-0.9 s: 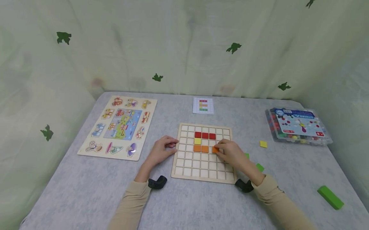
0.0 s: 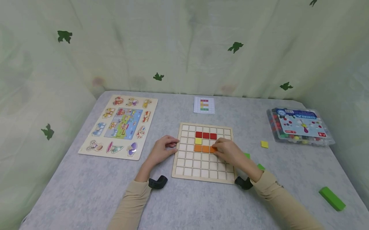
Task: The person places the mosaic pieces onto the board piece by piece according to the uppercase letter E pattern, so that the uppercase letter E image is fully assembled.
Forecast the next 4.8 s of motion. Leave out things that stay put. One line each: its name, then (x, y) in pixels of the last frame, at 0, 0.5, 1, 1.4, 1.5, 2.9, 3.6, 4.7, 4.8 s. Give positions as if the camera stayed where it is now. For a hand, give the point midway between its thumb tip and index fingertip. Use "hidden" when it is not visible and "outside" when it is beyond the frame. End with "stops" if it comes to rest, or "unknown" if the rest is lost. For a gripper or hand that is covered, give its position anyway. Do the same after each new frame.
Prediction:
yellow square tile: (265, 144) (265, 144) (265, 144) (265, 144) (264, 144) (255, 144) (228, 147) (201, 156) (200, 155)
right hand: (207, 150) (223, 146) (249, 142) (259, 142) (260, 142) (250, 145) (223, 148) (196, 156) (195, 156)

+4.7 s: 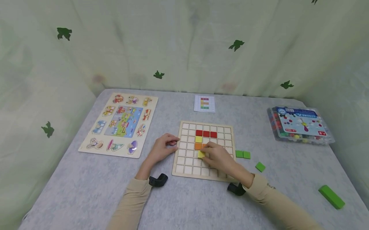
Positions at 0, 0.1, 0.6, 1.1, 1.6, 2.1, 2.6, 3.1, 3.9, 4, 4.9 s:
green square tile: (239, 154) (239, 154) (239, 154) (239, 154) (239, 154) (239, 154) (239, 153) (239, 154) (224, 157) (220, 157) (200, 162)
right hand: (196, 154) (196, 154) (192, 155) (198, 153) (220, 151) (234, 152) (235, 153) (234, 154) (218, 157) (214, 159) (194, 163)

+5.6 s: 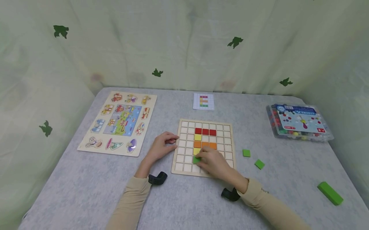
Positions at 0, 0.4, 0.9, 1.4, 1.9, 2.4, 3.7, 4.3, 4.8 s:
green square tile: (246, 153) (246, 153) (246, 153) (246, 153) (247, 153) (247, 153) (221, 157) (208, 160) (206, 161)
right hand: (191, 161) (195, 159) (218, 154) (238, 152) (242, 153) (242, 153) (215, 157) (202, 160) (201, 161)

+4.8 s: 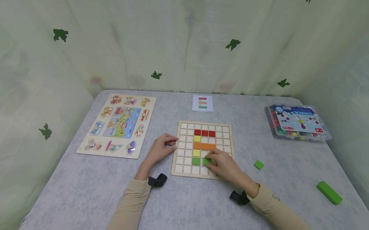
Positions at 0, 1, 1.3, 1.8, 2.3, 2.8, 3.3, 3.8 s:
green square tile: (259, 165) (259, 165) (259, 165) (260, 164) (259, 164) (259, 164) (242, 159) hidden
right hand: (200, 162) (219, 158) (234, 160) (250, 162) (253, 164) (252, 165) (235, 159) unknown

